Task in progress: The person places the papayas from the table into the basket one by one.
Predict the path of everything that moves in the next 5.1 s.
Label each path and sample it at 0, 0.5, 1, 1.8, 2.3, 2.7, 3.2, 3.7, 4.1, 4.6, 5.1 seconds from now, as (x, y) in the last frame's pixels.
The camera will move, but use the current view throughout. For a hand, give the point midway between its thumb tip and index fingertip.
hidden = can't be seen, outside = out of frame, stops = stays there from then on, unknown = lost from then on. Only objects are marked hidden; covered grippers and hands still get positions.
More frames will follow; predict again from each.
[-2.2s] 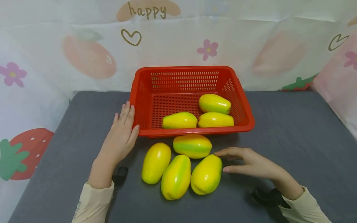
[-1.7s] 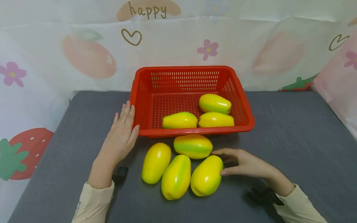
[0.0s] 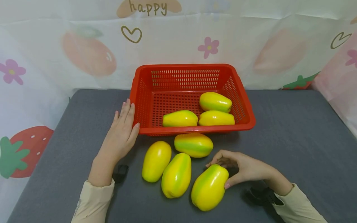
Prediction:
yellow-green papaya: (210, 188) (210, 189) (212, 192) (212, 194) (211, 195) (211, 195) (211, 195) (211, 195) (212, 194) (214, 191) (214, 190)
right hand: (213, 170) (211, 171) (212, 180) stops

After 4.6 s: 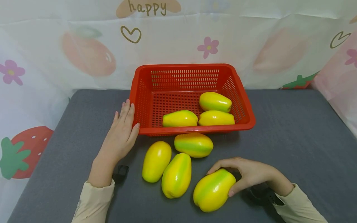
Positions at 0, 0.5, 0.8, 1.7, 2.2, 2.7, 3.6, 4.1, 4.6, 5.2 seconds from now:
yellow-green papaya: (214, 191) (214, 190) (214, 191) (219, 182) (223, 164) (216, 143) (193, 105) (178, 91) (175, 78) (176, 94)
right hand: (213, 178) (214, 178) (214, 178) (219, 170) (225, 154) (219, 137) (196, 101) (183, 88) (179, 77) (177, 91)

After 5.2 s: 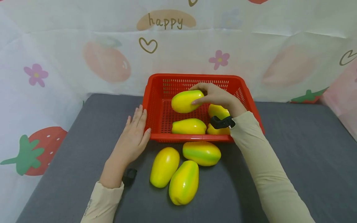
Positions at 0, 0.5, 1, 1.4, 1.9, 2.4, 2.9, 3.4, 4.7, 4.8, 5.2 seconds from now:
yellow-green papaya: (187, 102) (188, 108) (190, 110) (193, 112) stops
right hand: (187, 99) (188, 105) (189, 107) (190, 105) (189, 98) (203, 120) (213, 144) (219, 155) (210, 149) stops

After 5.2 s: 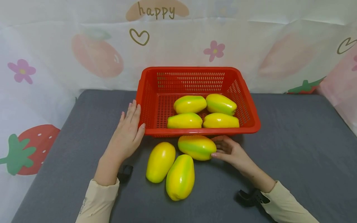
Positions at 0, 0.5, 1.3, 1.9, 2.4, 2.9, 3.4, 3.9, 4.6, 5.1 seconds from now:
yellow-green papaya: (197, 147) (198, 148) (198, 148) (198, 148) (200, 148) (210, 153) (211, 156) stops
right hand: (207, 145) (206, 144) (205, 145) (205, 146) (208, 146) (217, 151) (216, 151) (210, 150) stops

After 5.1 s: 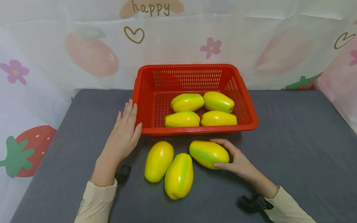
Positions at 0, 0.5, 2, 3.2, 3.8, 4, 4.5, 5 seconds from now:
yellow-green papaya: (209, 155) (209, 155) (201, 150) (181, 126) (169, 111) (166, 108) (164, 109) (163, 113)
right hand: (208, 149) (208, 149) (201, 145) (182, 123) (170, 107) (166, 103) (162, 104) (161, 109)

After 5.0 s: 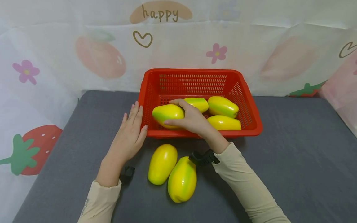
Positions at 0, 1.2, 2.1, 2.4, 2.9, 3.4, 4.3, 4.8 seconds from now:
yellow-green papaya: (168, 116) (160, 121) stops
right hand: (166, 111) (166, 113) (175, 117) (182, 129) (190, 148) (189, 162) (186, 162) (185, 162)

